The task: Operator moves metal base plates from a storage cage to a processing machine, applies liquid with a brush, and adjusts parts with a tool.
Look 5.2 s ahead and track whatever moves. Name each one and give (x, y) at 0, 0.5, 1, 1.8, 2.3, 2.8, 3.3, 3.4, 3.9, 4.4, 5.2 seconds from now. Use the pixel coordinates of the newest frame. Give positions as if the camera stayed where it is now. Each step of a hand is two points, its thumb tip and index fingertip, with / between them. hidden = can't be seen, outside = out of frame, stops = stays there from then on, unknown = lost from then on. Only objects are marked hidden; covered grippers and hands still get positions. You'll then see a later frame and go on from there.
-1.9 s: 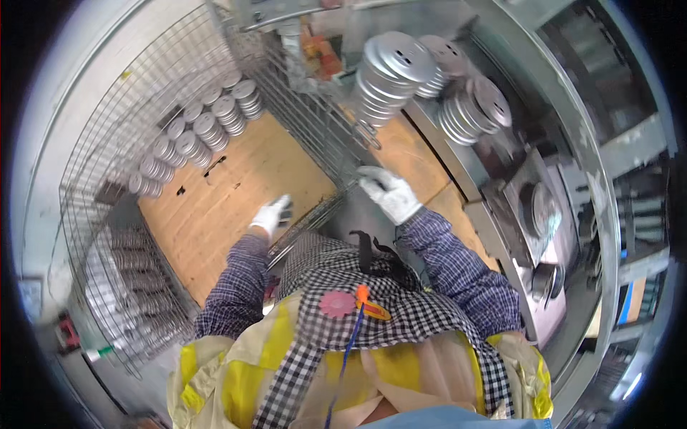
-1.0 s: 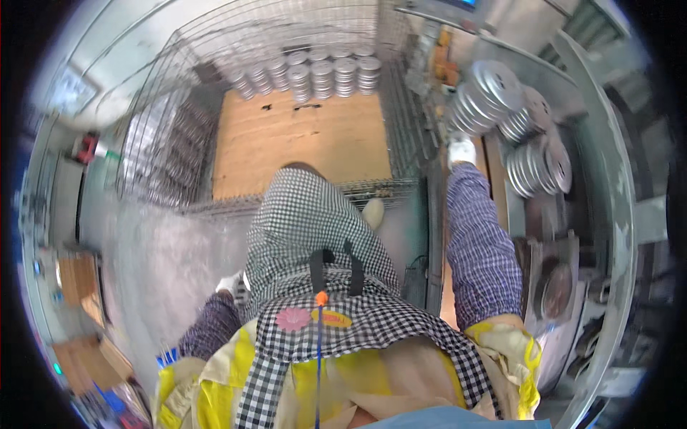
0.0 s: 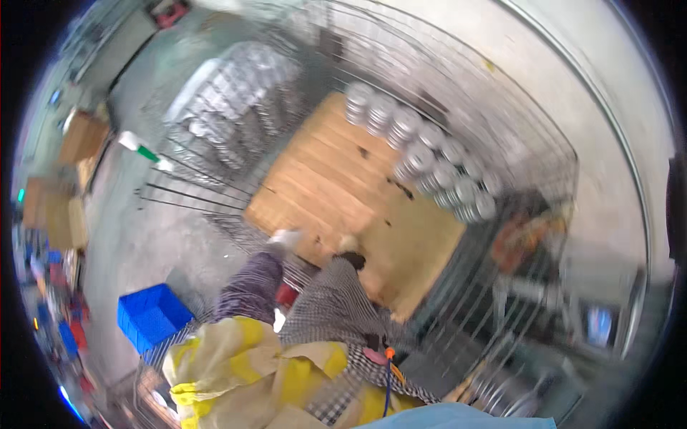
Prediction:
stack of round silver base plates: (357, 102) (357, 102) (357, 102) (357, 102) (357, 102) (353, 99) (345, 97) (340, 97) (418, 208) (573, 383) (589, 423)
left hand: (302, 240)/(304, 229) (317, 189)/(316, 193) (309, 96)/(310, 111) (335, 78)/(329, 94) (354, 82)/(350, 93) (351, 82)/(349, 94) (330, 81)/(330, 97) (322, 78)/(323, 96) (394, 119)/(391, 160) (559, 306)/(537, 335) (581, 391)/(567, 404)
right hand: (468, 357)/(475, 357) (431, 238)/(430, 241) (431, 166)/(428, 173) (369, 145)/(361, 149) (353, 125)/(355, 126) (357, 120)/(360, 122) (351, 114)/(359, 115) (348, 114)/(356, 115) (424, 229)/(413, 222) (518, 368)/(520, 350) (542, 421)/(540, 412)

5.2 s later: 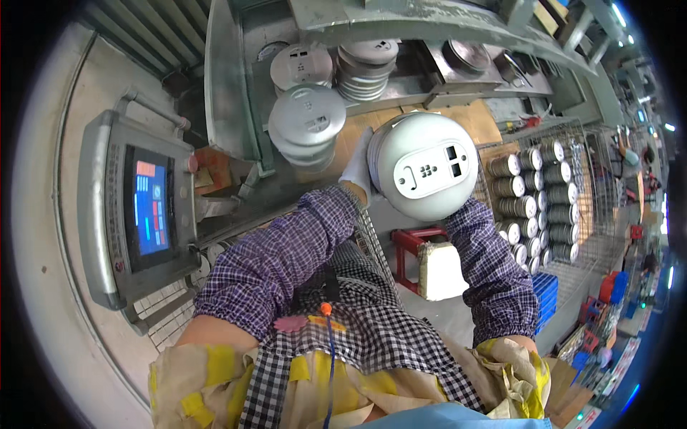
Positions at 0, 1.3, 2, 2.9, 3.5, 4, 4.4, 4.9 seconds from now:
stack of round silver base plates: (423, 166) (374, 98) (446, 208) stops
stack of round silver base plates: (229, 331) (229, 331) (229, 331) (229, 331) (229, 331) (229, 331) (229, 331) (225, 308)
left hand: (363, 129)/(392, 137) (331, 138)/(357, 133) (366, 176)/(380, 184) (252, 340)/(259, 336) (207, 349)/(206, 347) (217, 307)/(224, 306) (204, 298)/(216, 302) (200, 293)/(210, 290)
right hand: (430, 153)/(416, 151) (393, 109)/(381, 114) (397, 109)/(384, 117) (374, 244)/(379, 247) (281, 269)/(288, 274) (252, 252)/(260, 256) (242, 278)/(243, 276) (222, 272)/(220, 269)

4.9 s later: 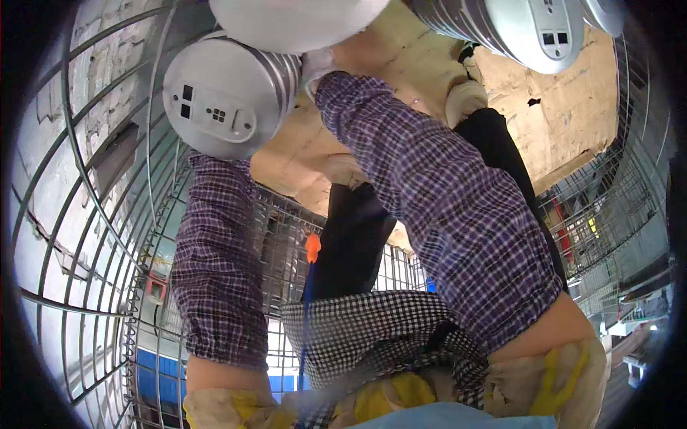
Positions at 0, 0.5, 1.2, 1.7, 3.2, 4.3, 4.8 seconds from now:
stack of round silver base plates: (229, 97) (288, 126) hidden hidden hidden hidden hidden
left hand: (194, 93)/(225, 79) (236, 144)/(272, 121) unknown
right hand: (288, 44)/(283, 33) (344, 81)/(340, 44) (625, 379)/(630, 369) unknown

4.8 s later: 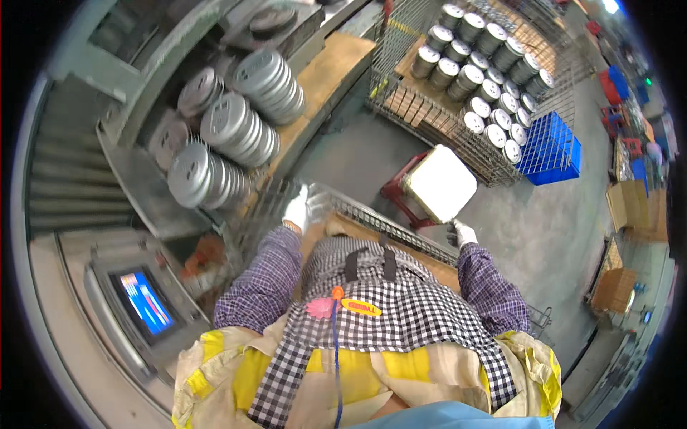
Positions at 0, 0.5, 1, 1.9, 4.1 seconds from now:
red stool with white cushion: (434, 186) (434, 186) (434, 186) hidden (426, 228)
left hand: (305, 184)/(318, 186) (299, 195)/(311, 203) (296, 194)/(309, 200) (331, 118)/(327, 132) outside
right hand: (453, 220)/(449, 224) (471, 215)/(468, 213) (438, 243)/(442, 241) (396, 12)/(396, 16) (468, 190)/(464, 198)

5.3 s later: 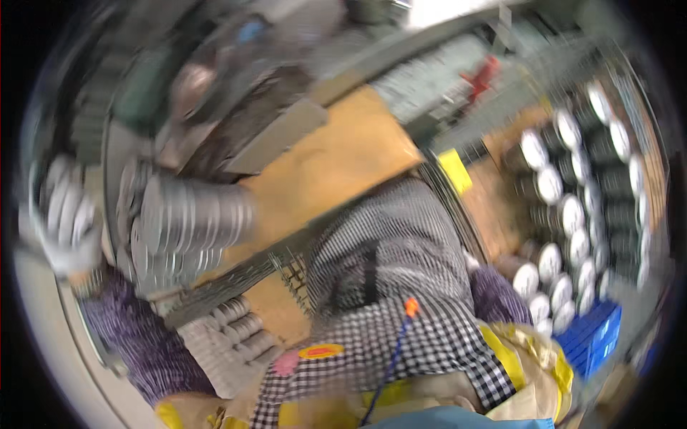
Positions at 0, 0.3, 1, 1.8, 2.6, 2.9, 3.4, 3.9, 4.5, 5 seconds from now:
single round silver base plate: hidden (144, 238) (152, 227) (296, 210) (287, 208) stops
dark-handled brush with pale bristles: outside outside outside outside outside outside outside outside (206, 37) (166, 39)
left hand: (42, 181)/(51, 177) (37, 174)/(73, 148) (173, 227)/(140, 222) (344, 259)/(293, 206) (322, 229)/(295, 200) stops
right hand: (461, 248)/(460, 252) (463, 218)/(462, 222) (355, 201)/(350, 196) (313, 208)/(302, 194) outside outside unknown

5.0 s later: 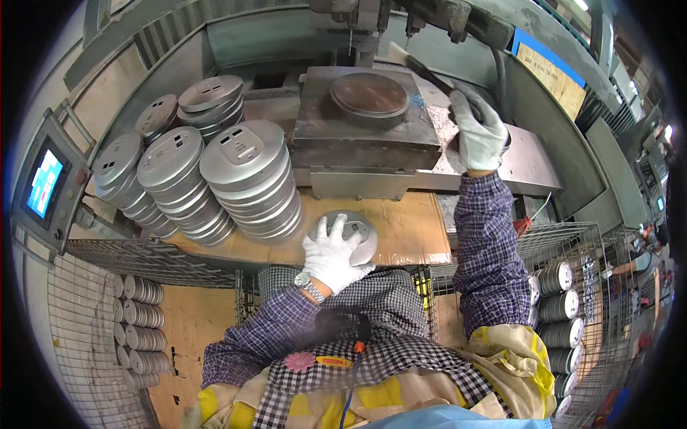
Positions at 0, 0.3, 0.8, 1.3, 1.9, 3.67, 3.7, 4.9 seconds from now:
single round silver base plate: (345, 239) (343, 239) (344, 238) (348, 239) (372, 85) stops
dark-handled brush with pale bristles: (425, 73) (486, 127) (416, 70) (486, 138) (511, 189) (498, 186) (500, 185) (527, 158)
left hand: (370, 269)/(359, 236) (366, 268)/(355, 238) (366, 268)/(356, 236) (365, 268)/(354, 240) (399, 101)/(378, 77) (386, 109)/(379, 83) (386, 110)/(380, 84) (337, 275)/(334, 258)
right hand: (453, 100)/(454, 90) (510, 157)/(515, 146) (441, 93)/(442, 85) (509, 168)/(510, 160) (527, 220)/(527, 211) (521, 216)/(519, 207) (521, 216)/(519, 207) (534, 188)/(538, 181)

